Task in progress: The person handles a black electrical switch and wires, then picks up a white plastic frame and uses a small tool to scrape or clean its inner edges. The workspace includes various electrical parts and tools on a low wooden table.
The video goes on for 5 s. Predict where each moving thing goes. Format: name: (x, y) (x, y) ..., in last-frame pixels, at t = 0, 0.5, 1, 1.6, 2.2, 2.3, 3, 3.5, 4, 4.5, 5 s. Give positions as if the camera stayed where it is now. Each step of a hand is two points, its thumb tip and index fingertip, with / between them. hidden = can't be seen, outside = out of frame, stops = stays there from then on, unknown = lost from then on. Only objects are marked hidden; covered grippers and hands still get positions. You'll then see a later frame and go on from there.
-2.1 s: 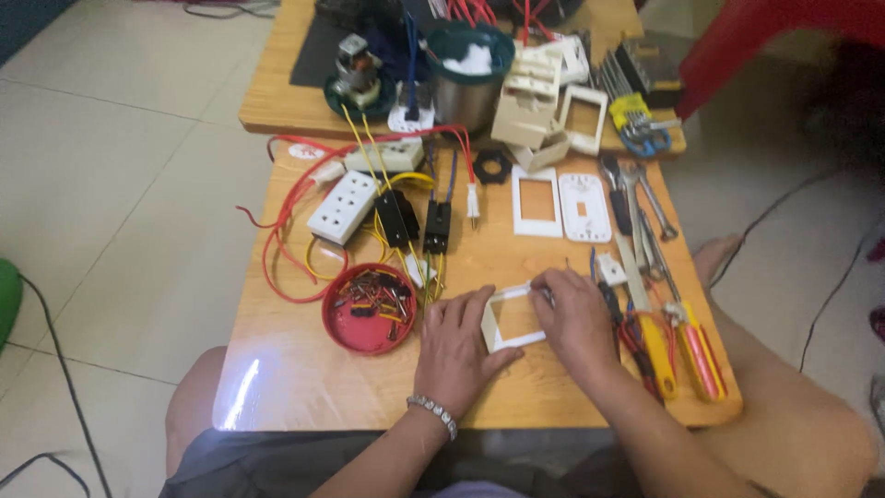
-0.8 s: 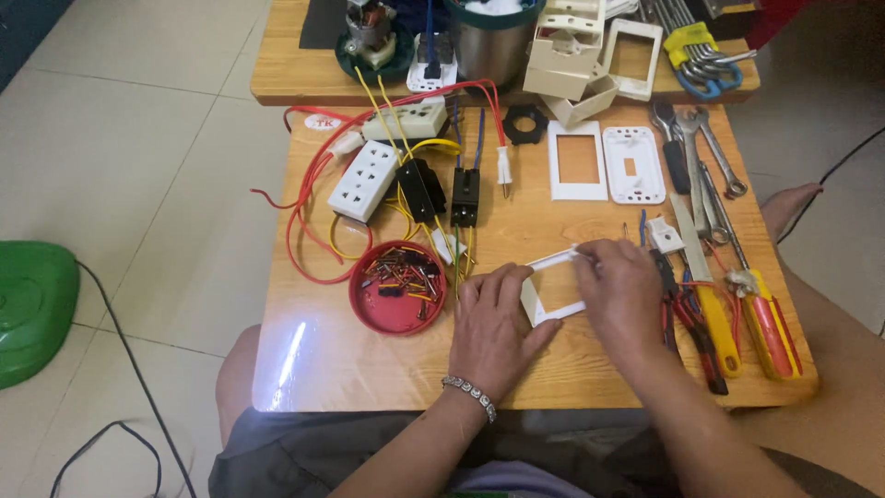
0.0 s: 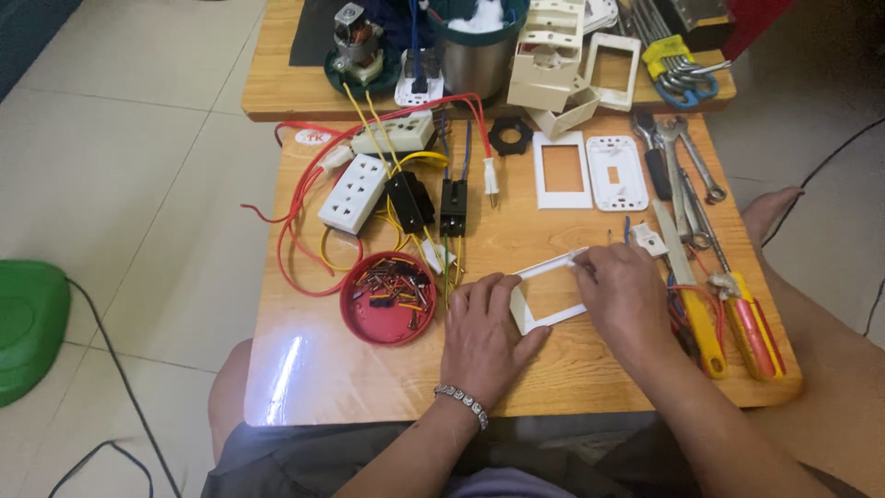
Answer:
white plastic switch frame: (550, 290) (548, 291) (552, 289) (550, 289) (551, 290) (550, 290) (554, 290) (554, 289) (547, 296) (548, 287) (583, 293)
small white cotton wad: (573, 259) (573, 257) (577, 257) (578, 263) (581, 266) (583, 266) (596, 279) (597, 283) (592, 285) (589, 281) (639, 283)
left hand: (545, 334)/(518, 279) (546, 330)/(520, 283) (547, 328)/(522, 285) (547, 330)/(522, 286) (546, 329)/(524, 287) (546, 331)/(523, 288) (546, 330)/(521, 285) (545, 334)/(522, 273) (535, 324)/(505, 257) (508, 279)/(515, 267) (544, 324)/(557, 309)
right hand: (575, 269)/(579, 262) (578, 265)/(578, 260) (584, 262)/(582, 266) (585, 274)/(583, 256) (586, 270)/(583, 265) (583, 272)/(585, 266) (596, 280)/(601, 278) (596, 287)/(596, 278) (591, 293)/(591, 282) (592, 292)/(588, 279) (633, 289)/(641, 272)

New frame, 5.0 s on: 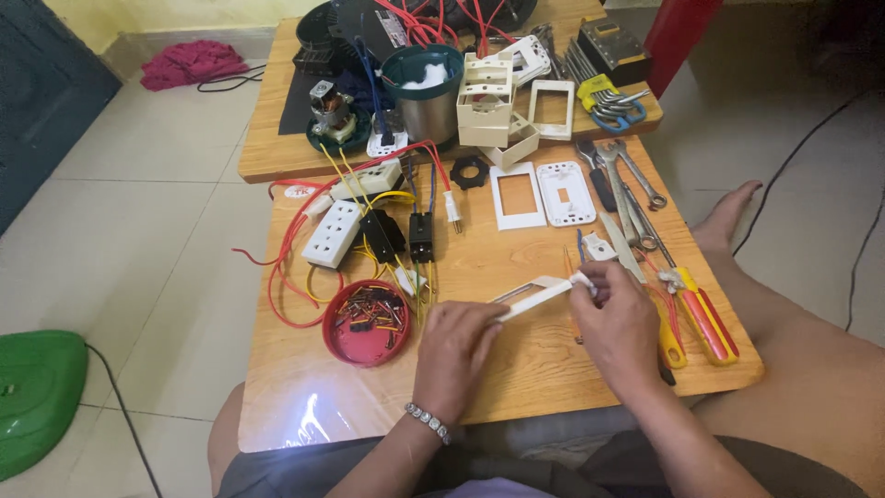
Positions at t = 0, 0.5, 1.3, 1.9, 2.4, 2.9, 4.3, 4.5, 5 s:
white plastic switch frame: (532, 295) (507, 305) (499, 307) (493, 307) (504, 304) (516, 309) (498, 324) stops
small white cotton wad: (582, 281) (551, 296) (513, 274) (516, 275) (518, 275) (539, 275) (505, 279) (491, 273) (489, 274)
left hand: (500, 326)/(510, 311) (495, 336)/(471, 291) (493, 334)/(458, 274) (495, 335)/(459, 273) (498, 333)/(466, 280) (520, 346)/(480, 291) (474, 321)/(474, 297) (477, 321)/(469, 286) (483, 322)/(470, 286)
right hand: (577, 287)/(583, 272) (551, 305)/(559, 286) (514, 275)/(517, 273) (489, 284)/(491, 281) (519, 278)/(524, 272) (539, 281)/(542, 275) (504, 279)/(504, 273) (490, 274)/(491, 267) (503, 307)/(502, 302)

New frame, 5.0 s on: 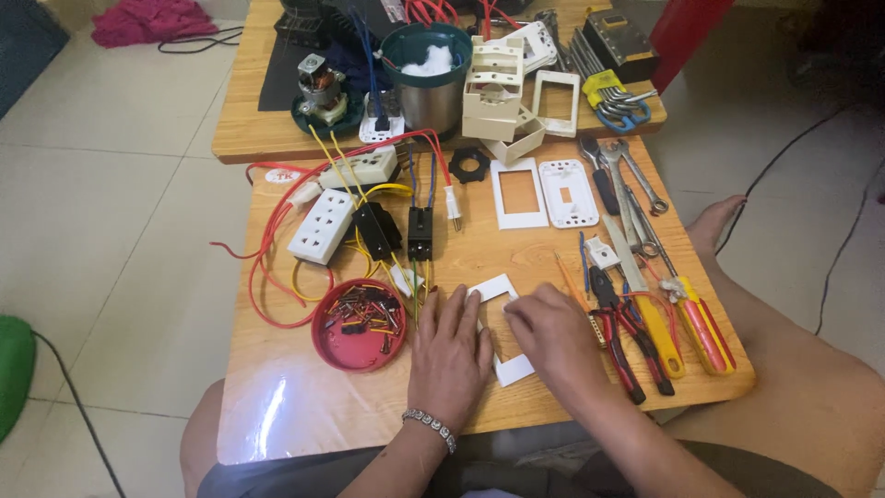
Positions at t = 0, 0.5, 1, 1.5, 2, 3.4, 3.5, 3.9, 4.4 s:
white plastic switch frame: (503, 329) (508, 331) (505, 330) (513, 322) (516, 311) (512, 310) (508, 311) stops
small white cotton wad: (493, 279) (492, 281) (503, 298) (499, 280) hidden hidden hidden (501, 276) (519, 269)
left hand: (487, 331)/(474, 293) (487, 332)/(476, 292) (486, 331)/(475, 292) (501, 340)/(482, 305) (501, 351)/(462, 279) (506, 349)/(467, 282) stops
right hand: (508, 316)/(507, 310) (495, 277)/(493, 273) (504, 301)/(503, 292) (502, 278)/(500, 275) (476, 301)/(465, 284) (477, 298)/(482, 298) (477, 290)/(485, 295) (489, 277)/(500, 285) (510, 267)/(516, 266)

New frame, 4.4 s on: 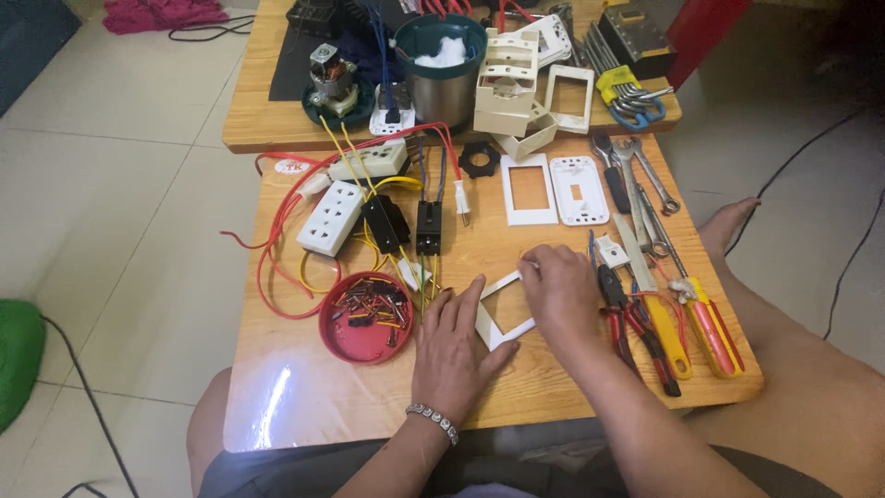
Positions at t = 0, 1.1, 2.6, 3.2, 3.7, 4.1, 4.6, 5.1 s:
small white cotton wad: (527, 266) hidden hidden (487, 275) (525, 261) (510, 266) (493, 273) (476, 280)
left hand: (513, 346)/(480, 279) (514, 340)/(475, 276) (509, 338)/(476, 277) (509, 336)/(475, 278) (511, 343)/(489, 295) (535, 367)/(483, 273) stops
right hand: (519, 263)/(524, 263) (488, 276)/(486, 278) (491, 316)/(487, 317) (484, 275)/(483, 275) (508, 262)/(512, 260) (492, 285)/(484, 279) (486, 281)/(478, 275) (492, 281)/(472, 277)

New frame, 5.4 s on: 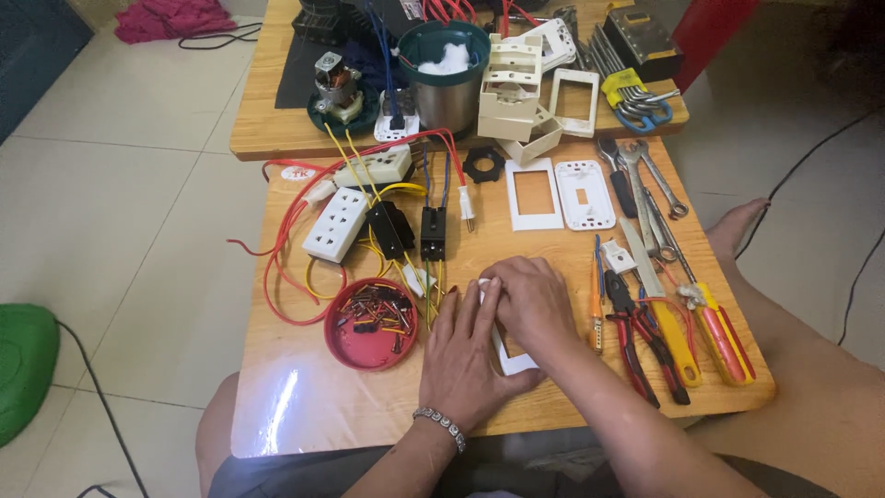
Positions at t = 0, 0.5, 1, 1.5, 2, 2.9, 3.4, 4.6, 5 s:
small white cotton wad: (484, 284) (504, 283) (507, 281) (516, 292) (510, 277) (505, 277) hidden hidden hidden
right hand: (488, 284)/(484, 280) (509, 284)/(504, 280) (510, 280)/(507, 278) (516, 295)/(518, 293) (511, 274)/(516, 267) (512, 275)/(512, 272) (504, 287)/(500, 284) (510, 290)/(508, 281) (490, 294)/(497, 297)

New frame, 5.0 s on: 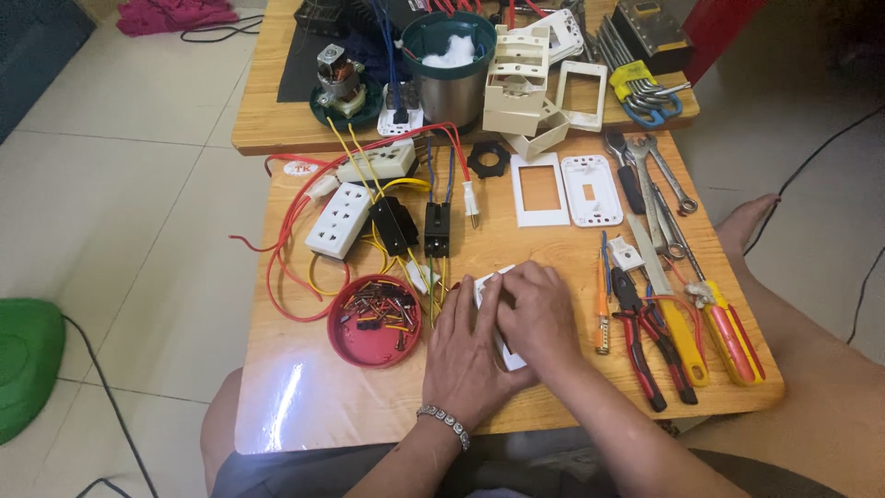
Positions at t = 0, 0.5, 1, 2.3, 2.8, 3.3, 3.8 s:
small white cotton wad: hidden (507, 273) (506, 275) (528, 283) (533, 299) (528, 286) (537, 284)
right hand: (494, 290)/(501, 293) (509, 271)/(512, 265) (509, 280)/(506, 269) (530, 285)/(533, 280) (517, 300)/(517, 296) (520, 288)/(522, 283) (538, 287)/(534, 278)

